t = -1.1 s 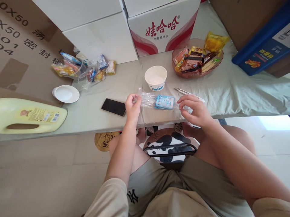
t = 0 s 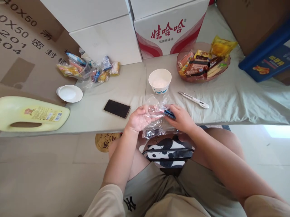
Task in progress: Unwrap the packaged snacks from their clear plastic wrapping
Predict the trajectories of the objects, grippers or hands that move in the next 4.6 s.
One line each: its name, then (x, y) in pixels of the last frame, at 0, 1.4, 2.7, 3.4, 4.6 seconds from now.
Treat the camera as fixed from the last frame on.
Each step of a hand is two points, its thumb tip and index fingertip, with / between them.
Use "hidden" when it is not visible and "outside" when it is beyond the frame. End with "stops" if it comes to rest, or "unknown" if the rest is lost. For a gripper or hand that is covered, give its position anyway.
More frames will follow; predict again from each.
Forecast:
blue snack packet: (169, 113) (200, 63) (200, 71) stops
clear plastic wrap: (156, 118) (153, 115) (157, 111) (156, 110) (164, 110)
left hand: (146, 110)/(143, 115) (135, 102)/(132, 106) (134, 101)/(131, 102) (135, 104)/(131, 97) (141, 102)/(140, 104)
right hand: (165, 117)/(163, 107) (200, 70)/(199, 62) (179, 106)/(177, 105) (173, 120)/(172, 122) (193, 95)/(193, 94)

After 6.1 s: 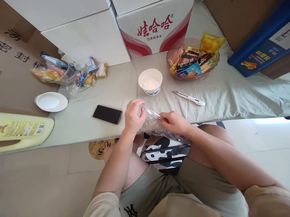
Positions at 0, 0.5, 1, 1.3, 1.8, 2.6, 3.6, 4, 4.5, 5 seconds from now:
clear plastic wrap: (156, 124) (159, 113) (154, 114) (156, 116) (151, 118) (152, 117) (144, 121) (144, 118) (147, 120) (148, 119)
left hand: (141, 108)/(145, 103) (149, 109)/(151, 108) (149, 110)/(147, 103) (152, 118)/(154, 113) (146, 112)/(145, 108) (148, 113)/(146, 109) (134, 105)/(125, 98) (142, 112)/(133, 96) (146, 115)/(138, 96) (147, 114)/(140, 95)
right hand: (162, 122)/(161, 123) (162, 112)/(162, 112) (158, 113)/(157, 109) (157, 115)/(159, 111) (159, 116)/(159, 108) (162, 117)/(160, 113) (160, 114)/(158, 108) (157, 117)/(154, 112) (160, 126)/(150, 121) (162, 123)/(151, 118)

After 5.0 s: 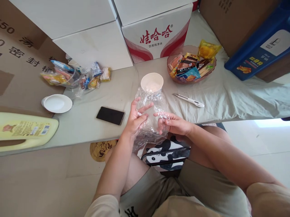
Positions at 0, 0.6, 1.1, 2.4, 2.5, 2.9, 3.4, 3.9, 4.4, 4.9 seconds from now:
clear plastic wrap: (150, 119) (158, 116) (157, 122) (156, 118) (155, 117) (155, 113) (155, 114) stops
left hand: (149, 114)/(142, 97) (153, 112)/(153, 109) (150, 114)/(149, 113) (148, 115)/(144, 106) (149, 114)/(144, 103) (149, 115)/(147, 107) (150, 110)/(148, 111) (152, 113)/(152, 112) (150, 111)/(149, 111) (149, 112)/(148, 109)
right hand: (164, 122)/(153, 117) (164, 114)/(157, 106) (165, 113)/(165, 114) (161, 115)/(162, 108) (162, 113)/(164, 109) (161, 111)/(163, 114) (162, 111)/(164, 110) (162, 110)/(165, 109) stops

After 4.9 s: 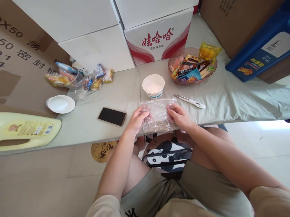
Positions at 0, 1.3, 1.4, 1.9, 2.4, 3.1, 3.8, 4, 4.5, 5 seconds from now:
clear plastic wrap: (158, 116) (158, 117) (158, 117) (158, 116) (160, 118) (159, 108) (171, 109) (171, 114) (144, 82) (155, 88)
left hand: (150, 112)/(149, 110) (152, 114)/(150, 111) (152, 114)/(150, 111) (151, 113)/(149, 110) (145, 111)/(148, 114) (152, 111)/(152, 101) (171, 106)/(167, 104) (164, 103)/(162, 109) (146, 81)/(139, 75) (157, 86)/(158, 87)
right hand: (165, 110)/(167, 110) (166, 110)/(166, 110) (166, 110)/(166, 111) (166, 110)/(166, 110) (173, 109)/(170, 115) (167, 110)/(169, 110) (176, 106)/(171, 105) (179, 108)/(174, 109) (175, 102)/(171, 107) (168, 103)/(165, 111)

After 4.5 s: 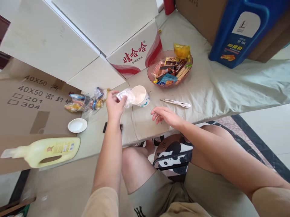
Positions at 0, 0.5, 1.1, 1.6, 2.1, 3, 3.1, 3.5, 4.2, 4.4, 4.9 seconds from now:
clear plastic wrap: (126, 98) (140, 99) stops
yellow snack packet: (106, 94) (106, 94) (107, 94) (110, 107) (150, 117) (140, 113) (141, 114) (144, 113) (139, 115) (141, 116) (142, 121)
clear plastic wrap: (106, 93) (106, 93) (106, 93) (110, 107) (151, 116) (141, 112) (141, 112) (144, 112) (140, 114) (140, 115) (139, 120)
white utility knife: (176, 102) (176, 102) (176, 102) (176, 102) (170, 101) (157, 116) (159, 115) (157, 117) (171, 106) (171, 104) (179, 106)
left hand: (127, 96)/(120, 93) (141, 96)/(142, 96) (113, 99)/(109, 95) (112, 111)/(109, 108) (148, 123)/(148, 113) (144, 118)/(134, 106) (143, 118)/(133, 106) (144, 120)/(137, 107) (139, 120)/(130, 107) (143, 119)/(139, 111) (126, 115)/(129, 119)
right hand: (154, 110)/(152, 115) (147, 112)/(147, 120) (136, 118)/(137, 123) (140, 126)/(140, 130) (167, 106)/(168, 102) (153, 119)/(153, 114) (152, 120)/(153, 114) (152, 120)/(154, 116) (166, 108)/(169, 108) (166, 107)/(166, 104) (151, 121)/(147, 114)

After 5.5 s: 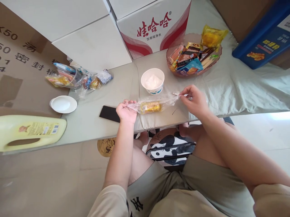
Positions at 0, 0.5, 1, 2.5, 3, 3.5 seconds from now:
yellow snack packet: (151, 107) (154, 107) (155, 106) (165, 110) (184, 48) (171, 48)
clear plastic wrap: (153, 104) (156, 106) (159, 105) (157, 108) (155, 109) (149, 110)
left hand: (128, 103)/(126, 104) (142, 107)/(141, 102) (142, 104)/(144, 104) (148, 97)/(150, 103) (145, 94)/(147, 100) (142, 100)/(141, 109)
right hand: (181, 97)/(180, 96) (168, 108)/(170, 99) (174, 101)/(169, 103) (163, 112)/(161, 105) (181, 57)/(175, 40) (164, 101)/(166, 87)

